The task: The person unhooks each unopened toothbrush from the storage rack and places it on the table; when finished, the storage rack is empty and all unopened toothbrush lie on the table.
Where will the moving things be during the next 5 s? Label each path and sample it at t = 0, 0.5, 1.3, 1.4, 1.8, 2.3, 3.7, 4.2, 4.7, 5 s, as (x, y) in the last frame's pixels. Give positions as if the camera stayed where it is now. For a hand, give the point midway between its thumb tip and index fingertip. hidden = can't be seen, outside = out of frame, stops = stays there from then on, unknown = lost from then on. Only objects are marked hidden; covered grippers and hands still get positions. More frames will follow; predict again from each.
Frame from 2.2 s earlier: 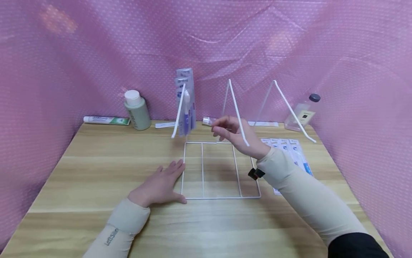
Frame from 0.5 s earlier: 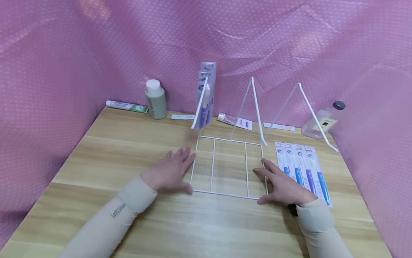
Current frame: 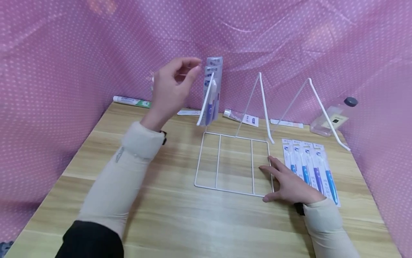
packaged purple toothbrush: (210, 97) (210, 97) (209, 104) (209, 106) (206, 119) (202, 134) (169, 147) (175, 151) (175, 154) (174, 155)
left hand: (197, 69) (200, 64) (205, 74) (205, 76) (201, 90) (197, 107) (170, 109) (177, 118) (179, 125) (177, 127)

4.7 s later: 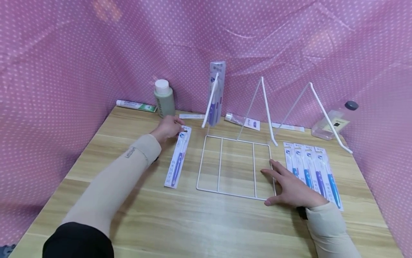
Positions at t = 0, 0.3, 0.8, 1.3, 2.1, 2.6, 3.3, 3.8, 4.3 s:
packaged purple toothbrush: (216, 95) (216, 95) (216, 95) (216, 95) (216, 95) (217, 95) (216, 98) (214, 102) (209, 117)
left hand: (181, 128) (180, 130) (179, 132) (186, 97) (205, 60) (207, 66) (208, 69) (208, 73) (202, 89)

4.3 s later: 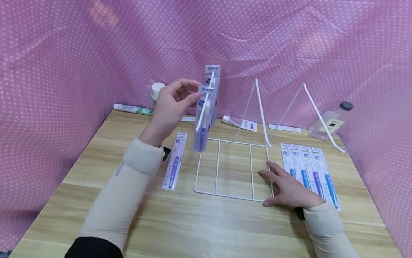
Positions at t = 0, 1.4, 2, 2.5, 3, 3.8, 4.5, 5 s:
packaged purple toothbrush: (203, 119) (186, 158) (157, 143) (161, 151) (162, 155) (160, 160) (161, 169) (161, 169)
left hand: (198, 92) (178, 126) (151, 106) (163, 121) (168, 128) (166, 133) (182, 101) (197, 55)

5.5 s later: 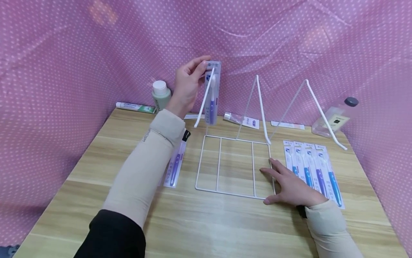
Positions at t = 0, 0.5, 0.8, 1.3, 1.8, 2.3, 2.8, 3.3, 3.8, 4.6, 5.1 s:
packaged purple toothbrush: (212, 94) (211, 96) (213, 98) (204, 113) (202, 128) (200, 139) (197, 156) (160, 144) (145, 138) (151, 151) (152, 154)
left hand: (206, 60) (206, 64) (207, 68) (197, 83) (194, 98) (189, 111) (186, 122) (149, 102) (142, 102) (156, 124) (159, 128)

